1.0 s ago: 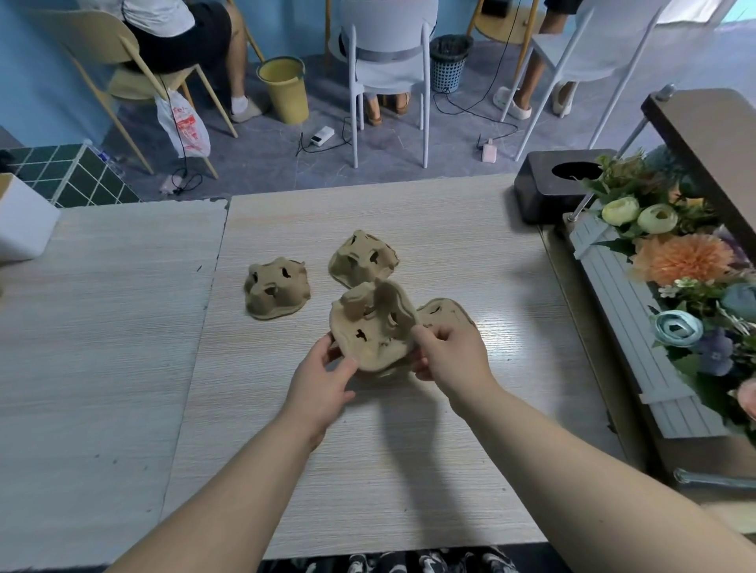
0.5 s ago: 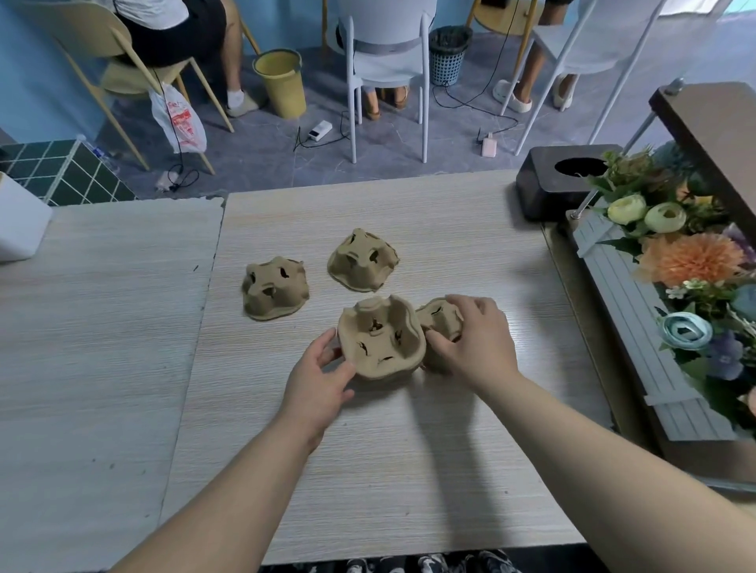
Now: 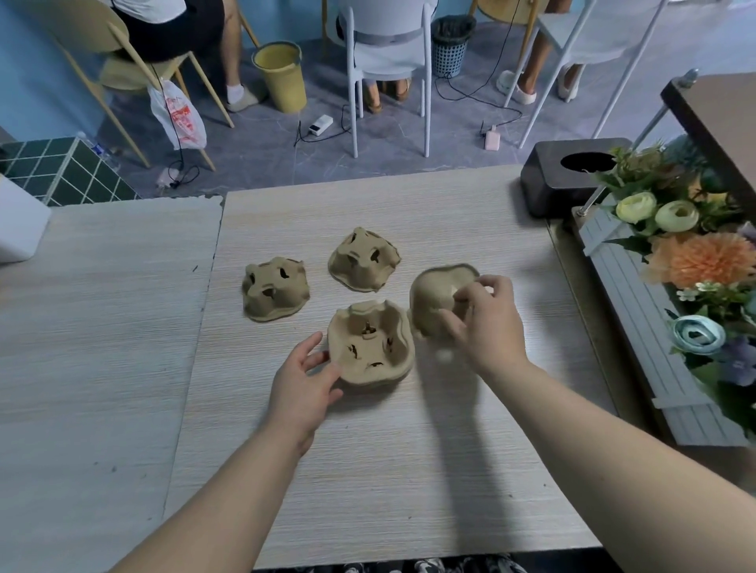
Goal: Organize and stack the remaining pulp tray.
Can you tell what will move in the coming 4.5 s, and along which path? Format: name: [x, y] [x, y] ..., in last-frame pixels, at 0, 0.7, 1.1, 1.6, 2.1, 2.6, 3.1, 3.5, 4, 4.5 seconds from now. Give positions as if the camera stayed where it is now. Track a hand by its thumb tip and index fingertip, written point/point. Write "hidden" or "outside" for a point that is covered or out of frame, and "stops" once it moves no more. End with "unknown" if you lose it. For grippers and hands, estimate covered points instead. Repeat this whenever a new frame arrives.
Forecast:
stack of brown pulp trays: [370, 344] [367, 344] [368, 345] [367, 350] [357, 332] [345, 318] [344, 323] [354, 324] [352, 324] [340, 321]
brown pulp cup tray: [443, 300] [444, 324] [447, 328] [365, 337] hidden hidden hidden hidden hidden hidden
brown pulp cup tray: [275, 288] [275, 288] [275, 288] [275, 288] [275, 288] [288, 290] [307, 259] [338, 306] [332, 304] [345, 313]
left hand: [343, 359]/[321, 327] [342, 363]/[326, 332] [344, 365]/[327, 332] [320, 339]/[334, 328] [306, 320]/[290, 290] [274, 288]/[278, 258] [279, 258]/[286, 256] [291, 279]/[304, 278] [308, 281]/[309, 271] [314, 288]/[316, 282]
right hand: [442, 310]/[456, 298] [479, 300]/[497, 291] [465, 314]/[479, 314] [397, 331]/[405, 318] [375, 336]/[391, 321] [370, 315]/[374, 310] [371, 308]/[380, 304] [371, 312]/[381, 305] [378, 312]/[374, 308] [368, 316]/[379, 302]

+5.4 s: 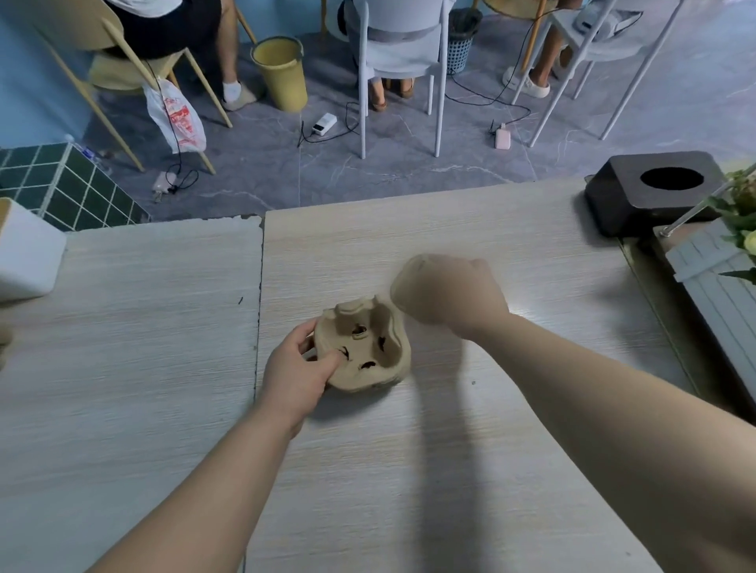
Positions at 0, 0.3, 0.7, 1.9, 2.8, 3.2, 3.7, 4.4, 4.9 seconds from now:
stack of brown pulp trays: [363, 345] [365, 348] [381, 363] [390, 375] [205, 419] outside outside outside outside
brown pulp cup tray: [428, 288] [432, 302] [464, 308] [394, 361] hidden hidden hidden hidden hidden
left hand: [348, 356]/[333, 313] [341, 362]/[331, 319] [355, 376]/[351, 332] [354, 359]/[362, 345] [196, 470]/[155, 406] outside outside outside outside
right hand: [429, 287]/[433, 253] [435, 304]/[442, 265] [464, 327]/[491, 288] [422, 365]/[431, 352] [228, 457]/[248, 369] outside outside outside outside

